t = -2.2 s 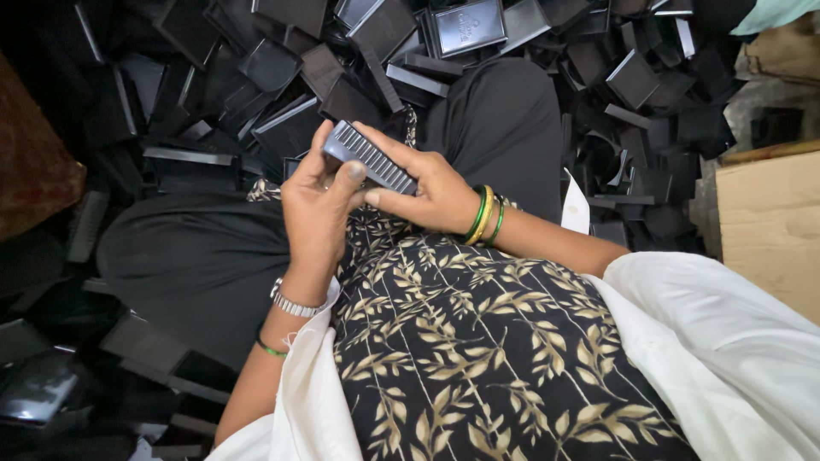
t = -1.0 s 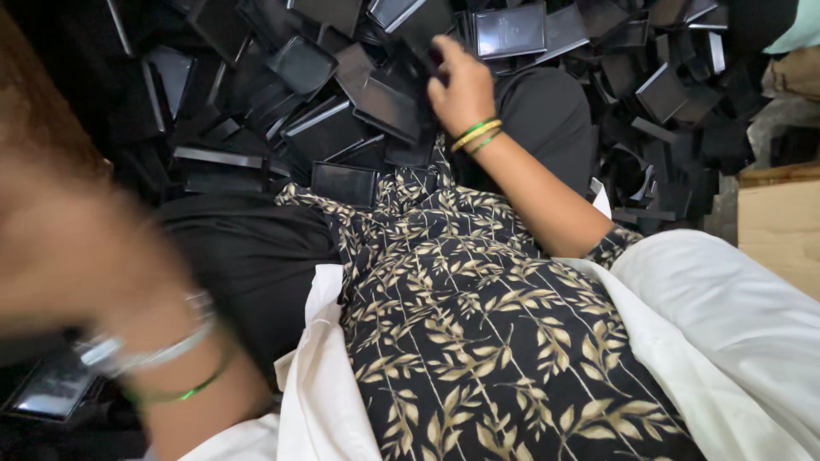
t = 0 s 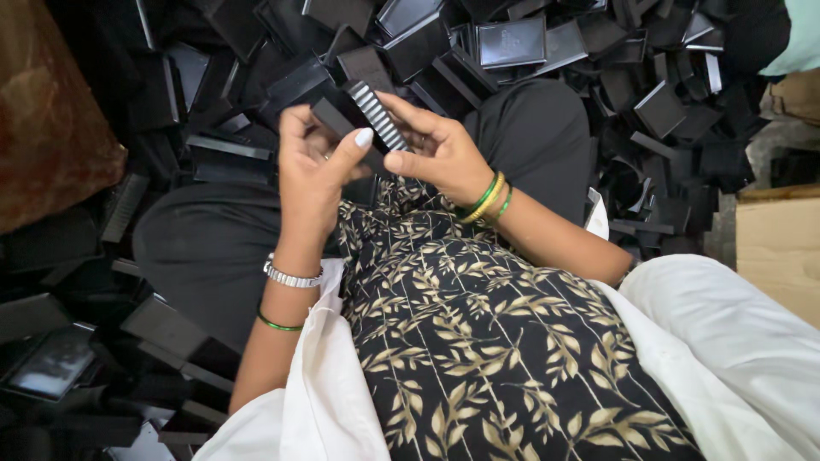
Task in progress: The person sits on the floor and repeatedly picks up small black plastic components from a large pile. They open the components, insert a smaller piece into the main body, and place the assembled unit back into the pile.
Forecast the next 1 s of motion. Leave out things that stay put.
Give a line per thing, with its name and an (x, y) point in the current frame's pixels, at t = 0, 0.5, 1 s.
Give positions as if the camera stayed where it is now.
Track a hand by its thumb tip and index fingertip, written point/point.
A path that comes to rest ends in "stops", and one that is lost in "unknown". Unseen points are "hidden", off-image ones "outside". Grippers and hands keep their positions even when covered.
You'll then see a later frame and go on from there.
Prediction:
black plastic case body: (336, 120) (356, 158) (198, 71)
black ribbed plastic cover: (375, 115) (398, 156) (207, 50)
left hand: (356, 138)/(329, 108) (341, 157)/(330, 102) (275, 56)/(205, 6)
right hand: (386, 165)/(376, 96) (394, 189)/(387, 134) (442, 69)/(446, 48)

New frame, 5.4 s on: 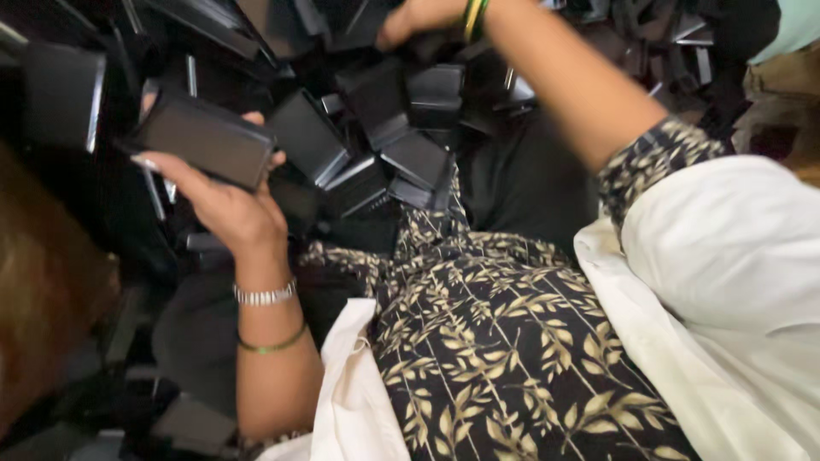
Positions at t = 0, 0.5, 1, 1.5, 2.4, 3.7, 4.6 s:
black plastic case body: (205, 138) (260, 185) (387, 225) (429, 237) hidden hidden hidden
black ribbed plastic cover: hidden (353, 88) (418, 225) (438, 228) hidden hidden hidden
black plastic case with ribbed edge: hidden hidden hidden hidden hidden (414, 219) (227, 331)
black plastic case body: hidden hidden hidden hidden (469, 43) (469, 43) (416, 25)
left hand: (148, 170)/(158, 109) (256, 191)/(190, 150) (415, 243)/(372, 186) (440, 253)/(397, 190) unknown
right hand: (398, 76)/(398, 30) (386, 122)/(375, 78) (462, 280)/(458, 243) (467, 265)/(448, 199) (382, 155)/(390, 148) (439, 267)/(423, 198) (407, 57)/(430, 31)

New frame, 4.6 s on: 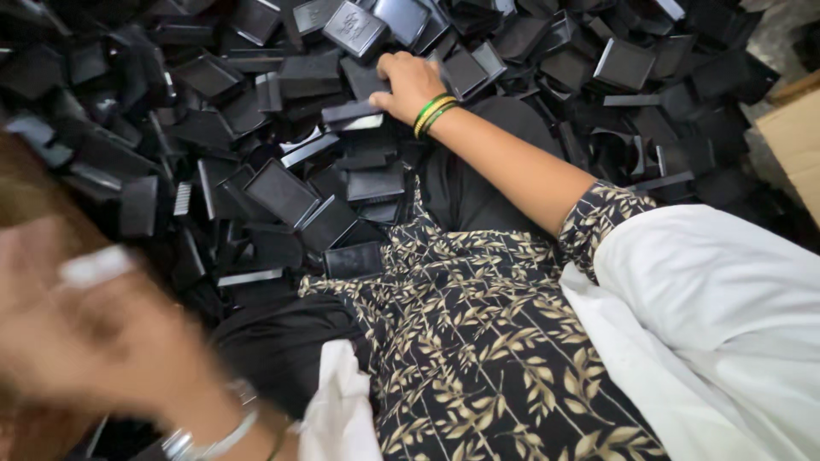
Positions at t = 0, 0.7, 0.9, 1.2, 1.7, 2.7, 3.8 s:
black plastic case body: (366, 77) (319, 200) (301, 200) (308, 207) (357, 224) hidden hidden
black ribbed plastic cover: (355, 28) (355, 28) (328, 39) (360, 36) (367, 209) hidden hidden
left hand: (108, 246)/(69, 221) (300, 212)/(317, 190) (278, 213)/(267, 185) (307, 210)/(266, 188) (383, 231)/(333, 190) unknown
right hand: (372, 103)/(385, 78) (335, 193)/(321, 184) (319, 58)/(339, 23) (357, 64)/(374, 37) (398, 242)/(365, 189) (375, 94)/(364, 80) (393, 206)/(370, 166)

